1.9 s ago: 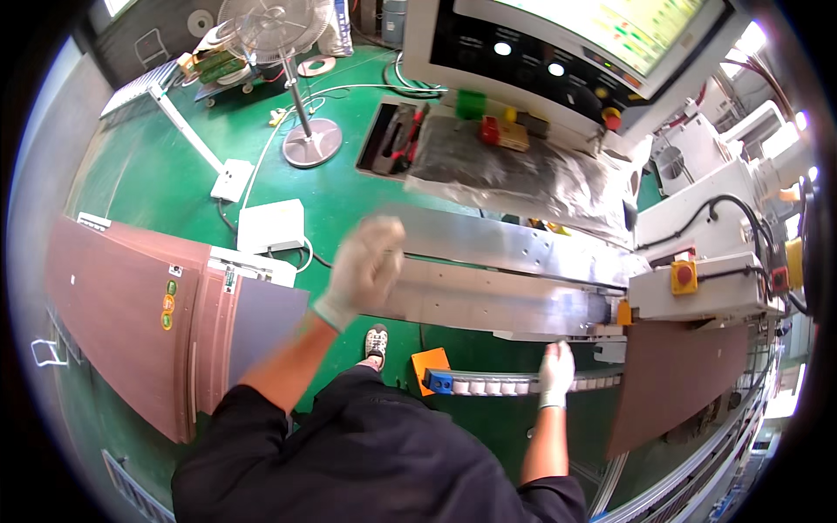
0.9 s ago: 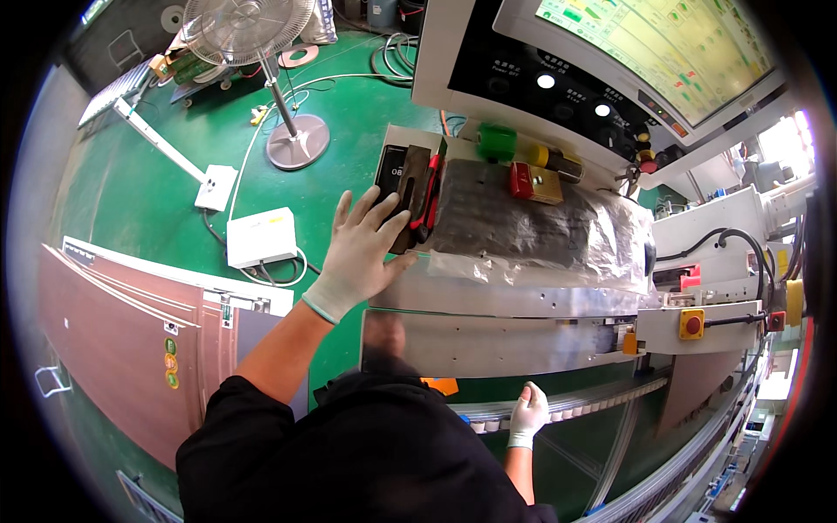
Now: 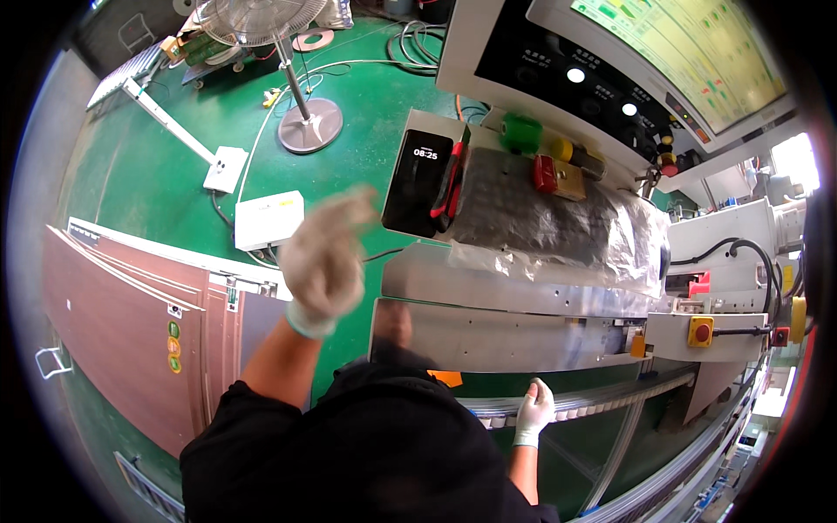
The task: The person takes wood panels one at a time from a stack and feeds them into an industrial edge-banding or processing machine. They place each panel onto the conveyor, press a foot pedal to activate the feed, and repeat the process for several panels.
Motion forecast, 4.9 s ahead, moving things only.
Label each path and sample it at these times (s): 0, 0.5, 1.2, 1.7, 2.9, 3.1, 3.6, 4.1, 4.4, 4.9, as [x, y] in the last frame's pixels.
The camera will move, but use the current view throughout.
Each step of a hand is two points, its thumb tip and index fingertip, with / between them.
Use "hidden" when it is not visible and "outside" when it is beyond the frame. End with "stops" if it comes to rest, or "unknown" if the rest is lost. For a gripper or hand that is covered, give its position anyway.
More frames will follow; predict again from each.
flat dark metal blade: [348, 209] [504, 337] [496, 344] [497, 342] [492, 350] [496, 325] [413, 175] [418, 184] stops
left hand: [350, 223]/[352, 204] [453, 366]/[473, 326] [401, 218]/[405, 185] [400, 220]/[400, 173] [447, 378]/[443, 371] [442, 353]/[432, 353] [398, 209]/[389, 226] [347, 250]/[329, 260] [269, 385]/[266, 380] [219, 473]/[223, 471]
right hand: [535, 383]/[534, 380] [506, 326]/[488, 322] [482, 338]/[472, 339] [483, 337]/[473, 337] [494, 356]/[468, 327] [495, 350]/[469, 313] [491, 378]/[492, 369] [488, 374]/[490, 363] [473, 367]/[472, 359] [471, 397]/[469, 386]

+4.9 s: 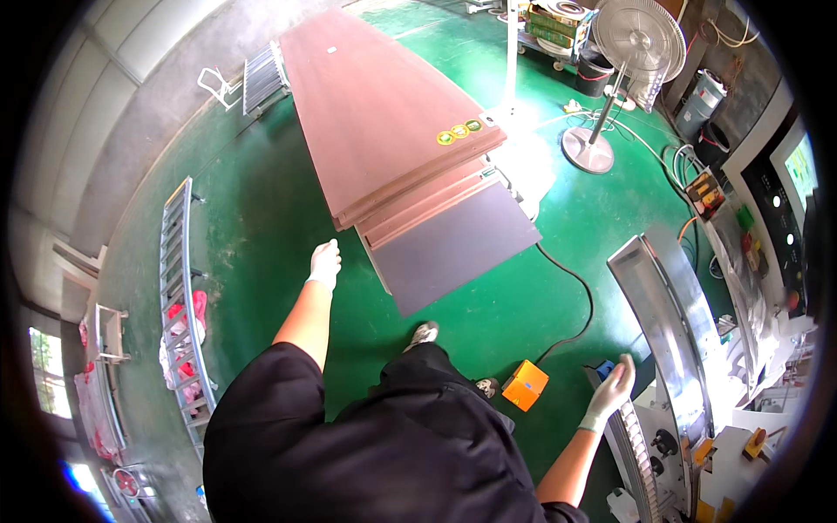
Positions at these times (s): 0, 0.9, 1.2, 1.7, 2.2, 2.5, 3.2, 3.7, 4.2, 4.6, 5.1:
brown wood panel with round stickers: [370, 111] [376, 116] [368, 105] [370, 109] [353, 122] [350, 120] [407, 157] [499, 262] [545, 324] [547, 313] [558, 295]
left hand: [332, 238]/[332, 244] [347, 197]/[348, 209] [342, 193]/[342, 205] [344, 203]/[345, 212] [293, 253]/[303, 257] [302, 234]/[320, 239] [343, 227]/[364, 235] [363, 225]/[387, 231] [401, 259]/[419, 273] [402, 259]/[422, 274] [420, 251]/[437, 265]
right hand: [620, 363]/[625, 355] [487, 436]/[485, 437] [527, 412]/[525, 409] [459, 351]/[457, 354] [339, 287]/[345, 283] [349, 255]/[359, 257] [498, 349]/[492, 348] [569, 489]/[563, 485] [600, 511]/[585, 510] stops

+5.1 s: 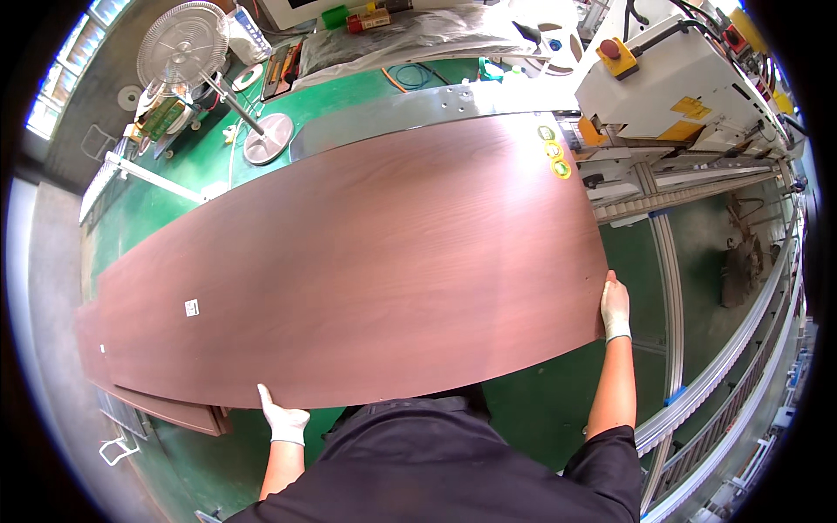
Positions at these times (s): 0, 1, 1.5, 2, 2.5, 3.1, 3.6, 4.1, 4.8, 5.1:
brown wood panel with round stickers: [340, 268] [432, 252] [446, 243] [478, 242] [518, 232] [537, 227] [548, 226] [585, 217] [596, 214] [623, 215]
left hand: [259, 382]/[279, 369] [333, 373]/[358, 357] [439, 397]/[432, 392] [411, 385]/[398, 332] [452, 330]/[436, 288] [436, 274]/[396, 248] [381, 265]/[353, 239] [346, 268]/[307, 257] [427, 227]/[387, 206] [485, 208]/[447, 184]
right hand: [612, 269]/[603, 287] [656, 251]/[651, 266] [619, 271]/[632, 252] [621, 300]/[621, 287] [641, 296]/[635, 288] [626, 296]/[609, 285] [607, 298]/[585, 283] [651, 286]/[637, 269] [620, 301]/[598, 287] [652, 287]/[635, 271]

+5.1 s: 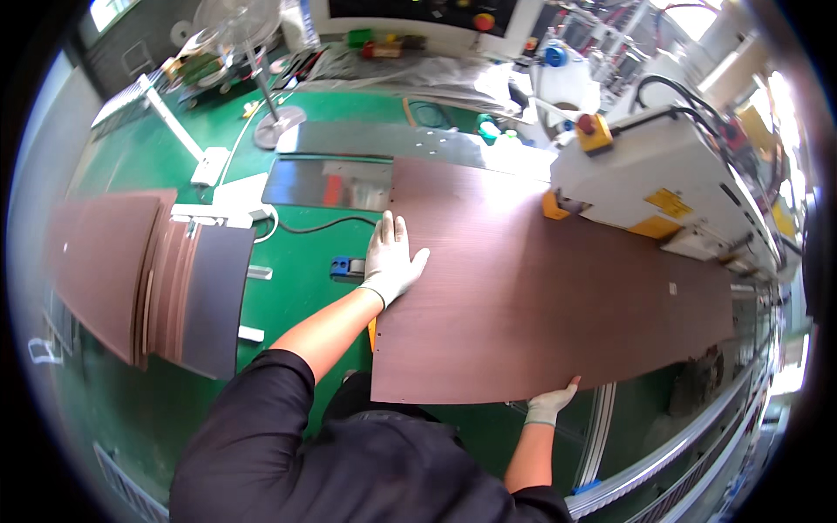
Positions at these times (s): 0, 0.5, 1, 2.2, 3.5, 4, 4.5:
brown wood panel with round stickers: [562, 294] [597, 296] [639, 304] [753, 306] stops
brown wood panel with edge groove: [98, 261] [98, 261] [98, 261] [98, 261] [91, 277] [88, 284] [86, 283]
left hand: [424, 250]/[396, 217] [404, 272]/[387, 262] [402, 260]/[385, 256] [188, 380]/[195, 381] [137, 349]/[151, 345] [149, 347]/[160, 353] [132, 349]/[149, 352]
right hand: [579, 374]/[566, 354] [518, 374]/[503, 357] [575, 370]/[572, 355] [400, 371]/[401, 374] [365, 366]/[366, 365] [354, 377]/[354, 380] [348, 361]/[350, 364]

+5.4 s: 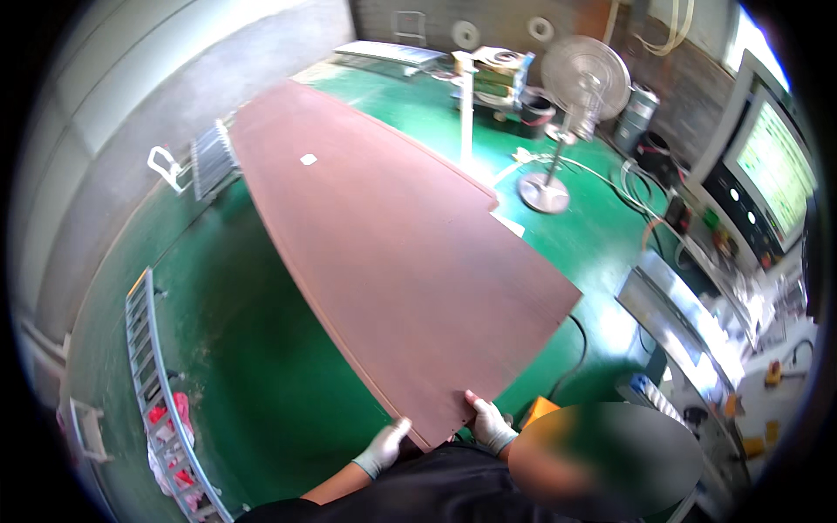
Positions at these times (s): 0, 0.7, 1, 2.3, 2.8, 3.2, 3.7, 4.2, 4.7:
brown wood panel with edge groove: [373, 248] [469, 289] [541, 335] [633, 367] [661, 368] [675, 395] [688, 430] [700, 437] [694, 425]
left hand: [402, 414]/[415, 413] [467, 410]/[477, 414] [409, 373]/[430, 373] [412, 304]/[425, 309] [428, 321]/[436, 328] [460, 349]/[468, 353] [525, 392]/[535, 404] [512, 425]/[551, 380] [594, 457]/[611, 427]
right hand: [466, 386]/[450, 391] [574, 397]/[564, 402] [645, 459]/[635, 456] [656, 483]/[665, 487] [647, 499]/[659, 503] [660, 506]/[671, 509] [677, 510]/[686, 513] [648, 485]/[659, 483] [656, 493]/[672, 491]

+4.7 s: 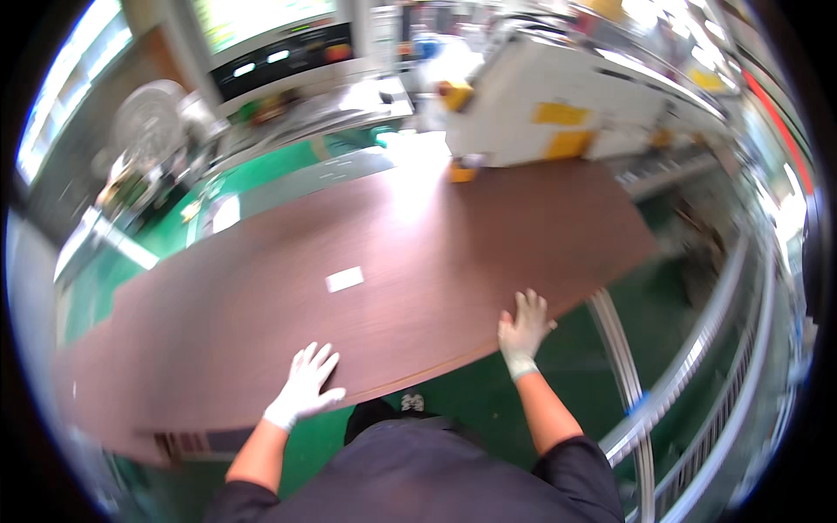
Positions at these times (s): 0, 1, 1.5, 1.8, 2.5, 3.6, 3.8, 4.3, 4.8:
brown wood panel with edge groove: [386, 275] [370, 279] [404, 266] [429, 261] [473, 247] [573, 223] [577, 219] [577, 219] hidden
left hand: [344, 395]/[334, 356] [299, 303]/[275, 280] [234, 317]/[202, 309] [260, 297]/[229, 280] [325, 253]/[302, 231] [381, 269]/[367, 246] [336, 334]/[326, 304] [189, 424]/[190, 427] [173, 438]/[175, 442]
right hand: [505, 317]/[521, 296] [547, 303]/[552, 291] [524, 324]/[524, 310] [555, 304]/[556, 291] [533, 320]/[536, 307] [509, 318]/[517, 305] [447, 354]/[450, 338] [453, 388]/[455, 395] [284, 410]/[292, 412]

